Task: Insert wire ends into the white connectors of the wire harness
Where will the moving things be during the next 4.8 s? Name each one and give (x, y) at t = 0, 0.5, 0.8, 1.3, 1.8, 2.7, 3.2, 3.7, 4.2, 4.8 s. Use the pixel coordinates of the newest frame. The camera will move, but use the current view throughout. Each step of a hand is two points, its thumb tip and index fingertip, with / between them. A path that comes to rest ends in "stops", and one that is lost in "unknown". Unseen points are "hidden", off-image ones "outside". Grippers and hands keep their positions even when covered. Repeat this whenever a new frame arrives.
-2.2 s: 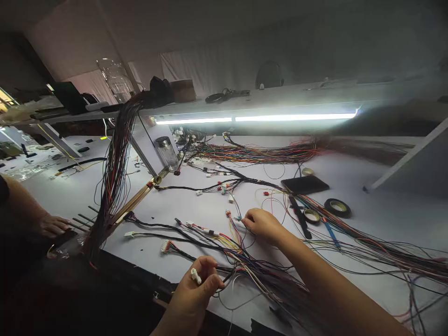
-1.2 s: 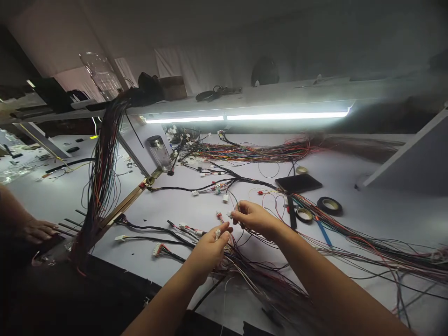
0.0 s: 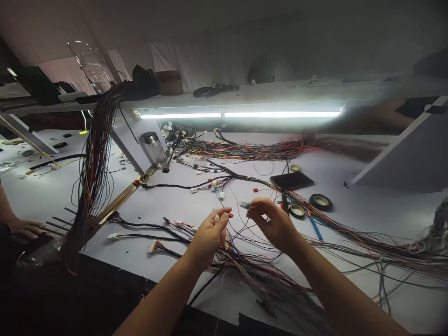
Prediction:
multicolored wire harness with white connectors: (237, 258) (235, 257) (236, 259) (234, 262) (230, 263) (243, 262) (249, 263) (248, 263) (242, 260) (242, 259)
left hand: (228, 212)/(231, 210) (188, 212)/(193, 216) (184, 224)/(185, 223) (191, 219)/(193, 223) (197, 223)/(198, 230) (216, 265)/(218, 260) (226, 269)/(235, 249) (227, 295)/(242, 287) (218, 279)/(224, 270) (234, 264)/(237, 264)
right hand: (249, 211)/(247, 207) (252, 243)/(258, 248) (261, 227)/(250, 214) (218, 247)/(214, 246) (195, 246)/(202, 237) (278, 316)/(275, 318) outside outside (261, 273)/(259, 278) (268, 275)/(254, 271)

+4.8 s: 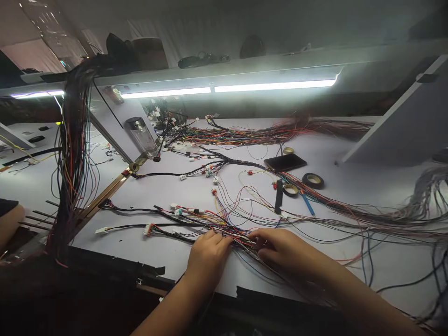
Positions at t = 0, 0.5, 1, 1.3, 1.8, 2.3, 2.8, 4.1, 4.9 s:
multicolored wire harness with white connectors: (238, 238) (237, 239) (236, 239) (236, 240) (236, 240) (237, 239) (237, 241) (227, 232) (234, 228)
left hand: (230, 243)/(233, 243) (223, 246)/(228, 247) (217, 246)/(222, 247) (221, 246)/(222, 252) (222, 246)/(224, 252) (215, 240)/(221, 239) (216, 253)/(202, 256) (184, 223)/(195, 223) (191, 226)/(190, 224)
right hand: (263, 250)/(250, 248) (254, 250)/(249, 251) (262, 260)/(244, 257) (259, 264)/(241, 258) (257, 271)/(247, 264) (256, 269)/(243, 258) (256, 262)/(244, 257) (209, 221)/(205, 214) (225, 210)/(222, 203)

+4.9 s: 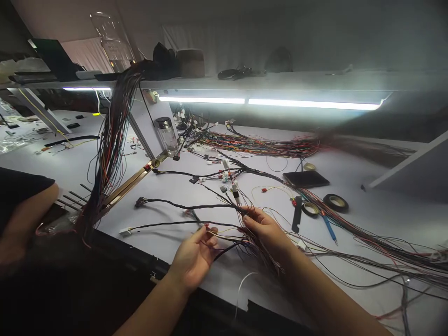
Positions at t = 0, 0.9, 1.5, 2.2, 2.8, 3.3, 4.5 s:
multicolored wire harness with white connectors: (253, 238) (243, 242) (244, 243) (246, 246) (246, 241) stops
left hand: (209, 228)/(209, 226) (204, 227)/(204, 222) (206, 230)/(211, 231) (208, 232)/(213, 231) (225, 257)/(211, 244) (229, 260)/(221, 248) (205, 234)/(208, 233)
right hand: (245, 218)/(240, 211) (229, 228)/(222, 221) (226, 240)/(224, 243) (221, 256)/(218, 261) (230, 239)/(226, 237) (227, 239)/(221, 239) (226, 244)/(220, 242)

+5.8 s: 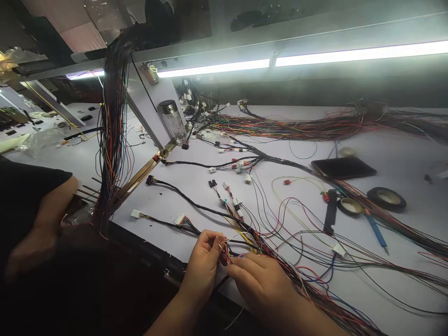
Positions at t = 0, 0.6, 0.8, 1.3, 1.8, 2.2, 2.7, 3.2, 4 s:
multicolored wire harness with white connectors: (265, 247) (262, 248) (262, 249) (263, 250) (263, 251) (263, 256) (268, 258) (272, 259) (268, 257)
left hand: (223, 235)/(222, 240) (223, 234)/(226, 240) (224, 236)/(227, 240) (225, 236)/(226, 244) (218, 237)/(220, 235) (221, 243)/(218, 248) (220, 237)/(216, 245) (225, 251)/(218, 236) (242, 249)/(250, 243)
right hand: (238, 276)/(224, 276) (239, 247)/(232, 252) (238, 253)/(228, 255) (243, 254)/(241, 260) (244, 253)/(237, 256) (286, 270)/(269, 259) (289, 291)/(275, 282) (287, 289)/(272, 283) (287, 293)/(270, 287)

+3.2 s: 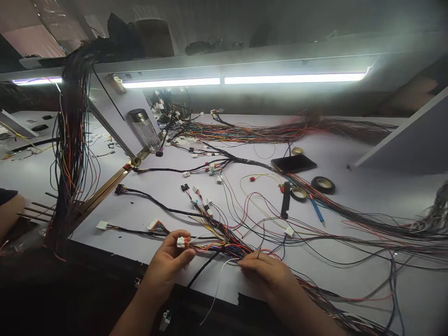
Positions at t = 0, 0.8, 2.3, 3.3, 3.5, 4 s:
left hand: (195, 247)/(190, 235) (212, 243)/(218, 237) (194, 230)/(194, 227) (190, 262)/(189, 250) (196, 273)/(201, 267) (188, 237)/(197, 237)

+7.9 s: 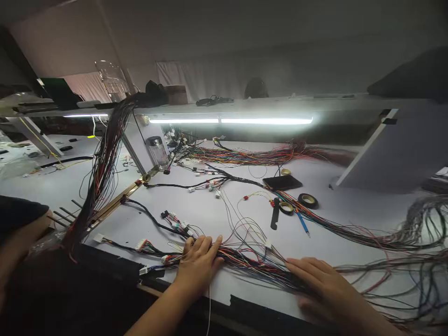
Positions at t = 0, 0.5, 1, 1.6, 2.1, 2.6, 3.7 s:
multicolored wire harness with white connectors: (234, 258) (224, 255) (224, 259) (200, 243) (219, 258) (223, 258) (233, 239)
left hand: (221, 257)/(222, 239) (201, 212)/(203, 202) (197, 196)/(197, 192) (185, 188)/(184, 181) (155, 194)/(158, 186) (177, 284)/(190, 250) (219, 260)/(228, 249)
right hand: (299, 294)/(284, 267) (315, 255)/(305, 242) (270, 216)/(264, 205) (211, 194)/(209, 176) (237, 223)/(235, 218) (255, 241)/(248, 223) (277, 232)/(271, 229)

